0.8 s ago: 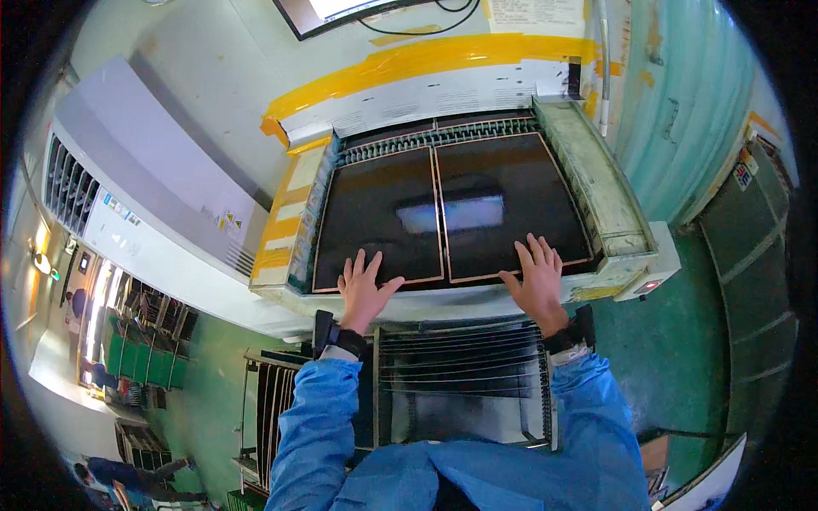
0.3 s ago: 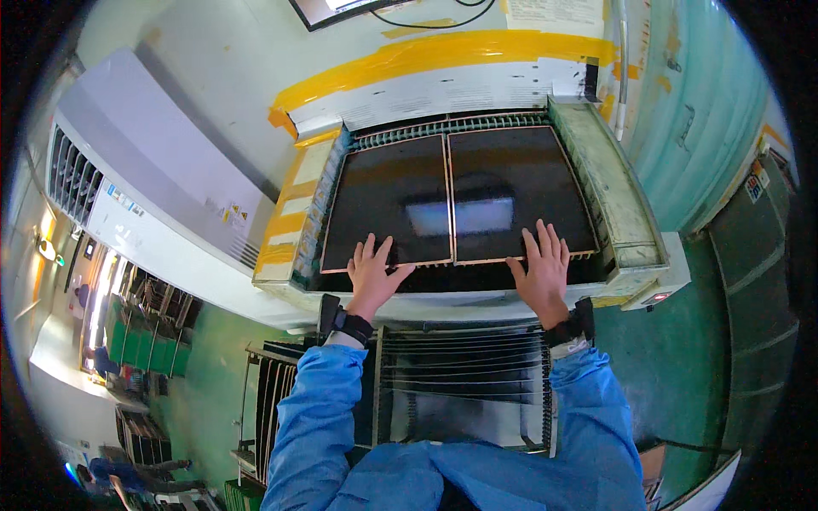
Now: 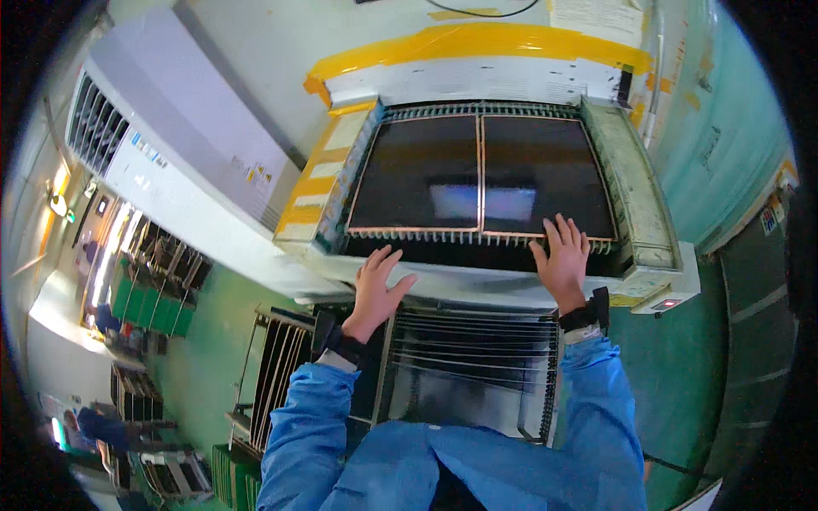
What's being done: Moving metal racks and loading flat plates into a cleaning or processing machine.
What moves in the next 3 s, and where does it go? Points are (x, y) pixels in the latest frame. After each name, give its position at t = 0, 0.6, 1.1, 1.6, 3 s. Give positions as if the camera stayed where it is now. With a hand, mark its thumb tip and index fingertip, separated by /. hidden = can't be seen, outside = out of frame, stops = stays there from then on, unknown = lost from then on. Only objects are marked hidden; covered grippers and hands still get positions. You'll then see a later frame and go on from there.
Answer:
black copper-edged plate: hidden (308, 391) (303, 396) (306, 395) (397, 316)
left hand: (409, 281)/(396, 254) (300, 416)/(286, 406) (289, 433)/(280, 424) (290, 428)/(290, 427) (332, 359)/(336, 358)
right hand: (536, 245)/(550, 221) (502, 262)/(509, 239) (360, 417)/(356, 407) (380, 429)/(386, 421) (464, 388)/(464, 369)

